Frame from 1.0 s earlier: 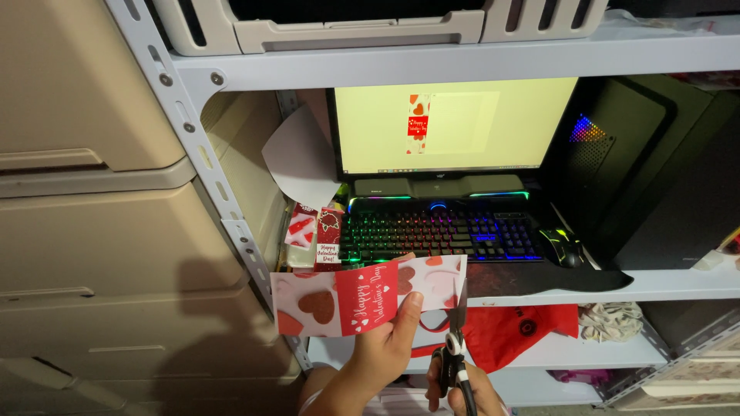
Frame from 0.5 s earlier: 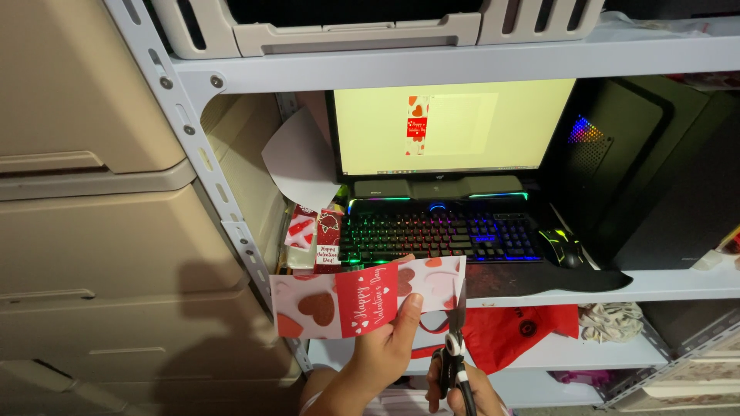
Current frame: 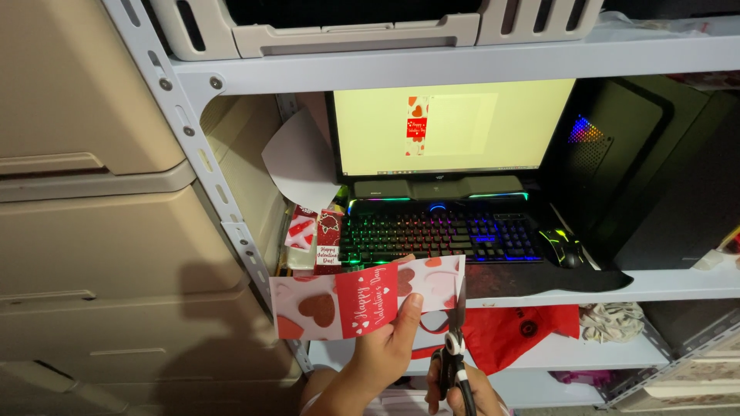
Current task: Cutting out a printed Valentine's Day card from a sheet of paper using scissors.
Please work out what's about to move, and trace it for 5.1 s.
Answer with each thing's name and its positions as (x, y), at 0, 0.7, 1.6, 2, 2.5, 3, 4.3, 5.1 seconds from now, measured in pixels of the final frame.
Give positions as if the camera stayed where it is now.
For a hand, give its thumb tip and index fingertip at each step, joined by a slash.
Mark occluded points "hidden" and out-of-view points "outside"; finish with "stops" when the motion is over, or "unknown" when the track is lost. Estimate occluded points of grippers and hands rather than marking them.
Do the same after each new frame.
red and white Valentine's Day card with hearts: (368, 299) (370, 297) (371, 296) (371, 297) (376, 300) (380, 303) (426, 334) (437, 315)
black and white handled scissors: (454, 344) (454, 344) (451, 344) (449, 344) (454, 340) (455, 339) (549, 302) (546, 293)
left hand: (419, 303)/(406, 263) (420, 300)/(409, 261) (419, 298)/(411, 264) (419, 300)/(412, 264) (424, 304)/(417, 264) (427, 304)/(421, 265) (420, 318)/(405, 335) (396, 307)/(405, 318)
right hand: (452, 384)/(428, 380) (451, 384)/(429, 383) (448, 385)/(428, 385) (444, 385)/(427, 387) (448, 379)/(429, 388) (451, 378)/(432, 389) (505, 330)/(488, 308) (487, 307)/(498, 304)

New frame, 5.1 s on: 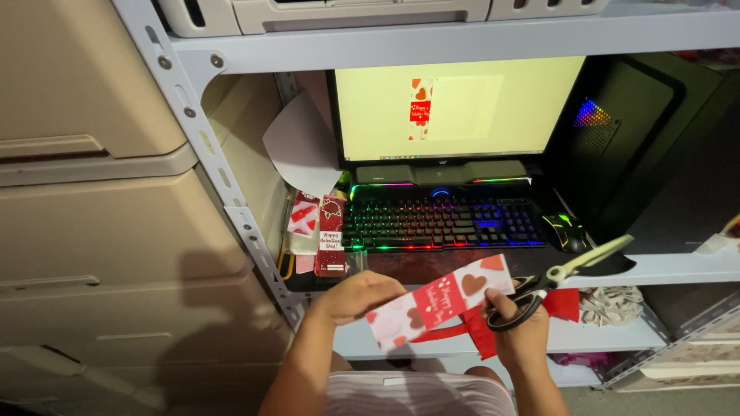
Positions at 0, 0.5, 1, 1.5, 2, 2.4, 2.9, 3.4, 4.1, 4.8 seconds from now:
red and white Valentine's Day card with hearts: (441, 300) (411, 286) (368, 279) (367, 286) (367, 290) stops
black and white handled scissors: (550, 278) (525, 289) (470, 315) (455, 333) stops
left hand: (400, 293)/(408, 303) (454, 307)/(451, 290) (416, 287)/(415, 275) (417, 291)/(410, 266) (418, 293)/(414, 270) stops
right hand: (491, 292)/(502, 289) (459, 302)/(474, 327) (448, 345)/(441, 341) (454, 372)/(430, 365) (455, 369)/(434, 372) (456, 374)/(434, 370) (455, 370)/(434, 372) (457, 374)/(434, 368) (457, 371)/(433, 367) (456, 369)/(437, 374)

